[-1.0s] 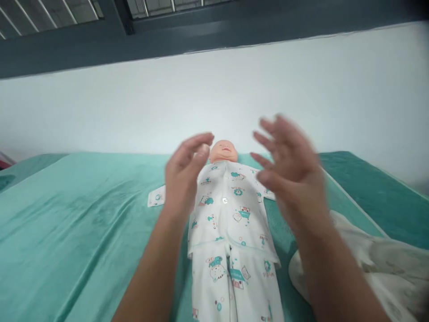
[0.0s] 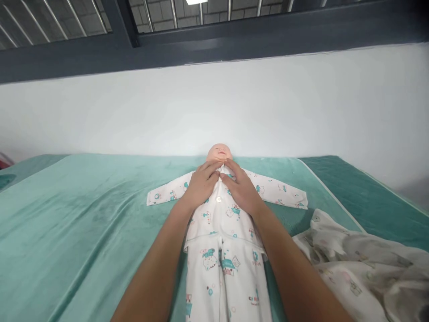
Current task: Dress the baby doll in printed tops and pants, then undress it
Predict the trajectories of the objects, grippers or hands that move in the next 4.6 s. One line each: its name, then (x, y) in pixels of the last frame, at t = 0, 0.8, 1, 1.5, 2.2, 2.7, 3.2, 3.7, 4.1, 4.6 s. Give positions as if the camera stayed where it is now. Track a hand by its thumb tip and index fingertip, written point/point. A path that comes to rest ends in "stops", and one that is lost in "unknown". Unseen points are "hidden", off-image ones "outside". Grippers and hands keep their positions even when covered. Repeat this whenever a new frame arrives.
left hand: (217, 172)/(226, 164) (217, 173)/(226, 166) (217, 173)/(225, 166) (218, 172)/(226, 167) (218, 184)/(221, 181) (218, 183)/(223, 182) (217, 182)/(220, 180) (216, 181)/(219, 178) (216, 182)/(219, 179) (217, 185)/(222, 185)
right hand: (222, 175)/(223, 160) (223, 174)/(221, 164) (223, 174)/(221, 165) (226, 174)/(221, 163) (226, 177)/(222, 177) (224, 171)/(220, 179) (221, 182)/(223, 185) stops

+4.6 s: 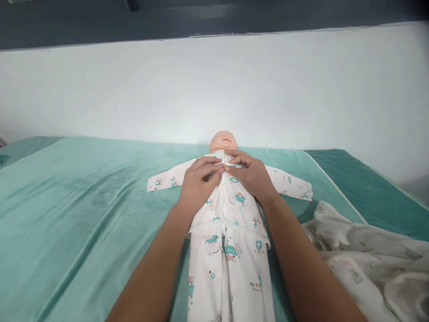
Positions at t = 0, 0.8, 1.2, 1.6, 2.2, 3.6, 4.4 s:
left hand: (222, 171)/(227, 171) (220, 167)/(225, 169) (223, 171)/(223, 178) (225, 187)/(225, 190) (224, 188)/(224, 190) (229, 175)/(221, 165) (176, 167)/(175, 160)
right hand: (225, 168)/(229, 169) (224, 167)/(228, 169) (234, 159)/(238, 161) (232, 160)/(237, 165) (223, 166)/(228, 179) (233, 162)/(235, 155) (271, 157)/(270, 147)

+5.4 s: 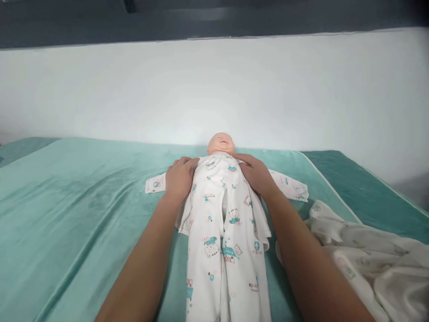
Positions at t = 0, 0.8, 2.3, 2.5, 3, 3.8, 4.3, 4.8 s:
baby doll: (221, 146) (217, 148) (233, 154) (242, 154) (225, 160) (244, 154) (238, 150) (224, 146)
printed baby top: (221, 188) (186, 204) (195, 204) (200, 202) (196, 212) (272, 207) (270, 201) (262, 198)
left hand: (190, 168)/(199, 161) (185, 172)/(191, 163) (175, 172)/(178, 168) (173, 180)/(178, 174) (183, 182)/(185, 174) (225, 162)/(232, 156) (261, 181)/(260, 179) (244, 173)/(246, 166)
right hand: (244, 166)/(234, 157) (200, 166)/(199, 162) (203, 167)/(197, 166) (210, 160)/(206, 158) (197, 176)/(194, 173) (266, 175)/(257, 165) (271, 170)/(266, 167) (277, 172)/(271, 166)

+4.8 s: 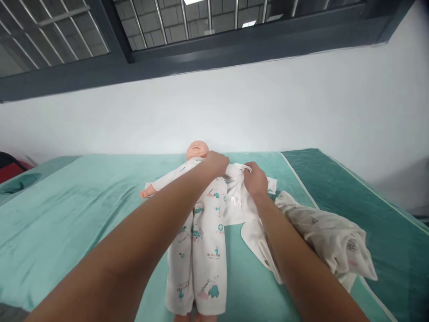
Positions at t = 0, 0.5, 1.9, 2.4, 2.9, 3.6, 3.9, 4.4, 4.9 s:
baby doll: (197, 154) (180, 157) (186, 159) (185, 162) (169, 193) stops
printed baby top: (235, 194) (231, 200) (231, 199) (231, 202) (212, 214) stops
printed baby pants: (198, 234) (198, 234) (198, 234) (198, 234) (184, 232) (177, 252) (187, 251) (189, 257) (188, 262)
left hand: (219, 174)/(223, 168) (203, 172)/(208, 166) (212, 175)/(217, 171) (233, 177)/(229, 177) (171, 179)/(176, 174) (173, 188)/(167, 194) (171, 194)/(166, 197) (165, 212)/(164, 211) (160, 221)/(158, 223)
right hand: (247, 171)/(244, 167) (247, 175)/(245, 169) (249, 172)/(245, 166) (248, 167)/(249, 167) (209, 177)/(208, 170) (188, 171)/(202, 185) (210, 191)/(224, 203) (207, 216)/(212, 204) (202, 215)/(217, 214)

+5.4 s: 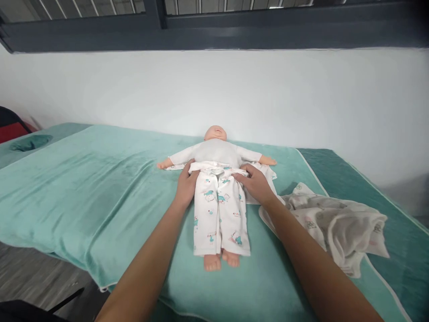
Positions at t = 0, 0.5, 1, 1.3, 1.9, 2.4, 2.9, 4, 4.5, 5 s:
printed baby pants: (220, 207) (222, 200) (222, 204) (222, 207) (222, 209) (223, 209) (224, 208) (226, 215) (221, 218) (219, 262)
left hand: (199, 170)/(200, 162) (201, 171)/(202, 169) (212, 192)/(202, 173) (212, 192)/(202, 173) (211, 190)/(203, 182) (210, 188)/(204, 185) (211, 188)/(203, 193) (227, 262)/(210, 212) (217, 238)/(207, 206) (187, 288)/(190, 270)
right hand: (234, 174)/(240, 176) (236, 171)/(245, 179) (240, 177)/(236, 174) (235, 185)/(246, 190) (233, 190)/(242, 193) (232, 189)/(242, 192) (232, 188)/(246, 197) (239, 205)/(240, 201) (224, 251)/(231, 232) (228, 288)/(236, 276)

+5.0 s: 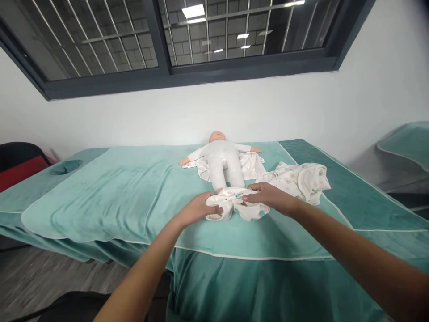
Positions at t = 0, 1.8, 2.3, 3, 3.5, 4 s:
baby doll: (221, 156) (221, 156) (221, 156) (221, 156) (222, 157) (189, 153)
printed baby pants: (235, 203) hidden (229, 218) (201, 185) (195, 176) (195, 176)
left hand: (221, 211)/(220, 207) (241, 174)/(228, 148) (227, 200)/(221, 188) (201, 167)/(191, 158) (221, 156)/(222, 159) (184, 150)/(186, 156)

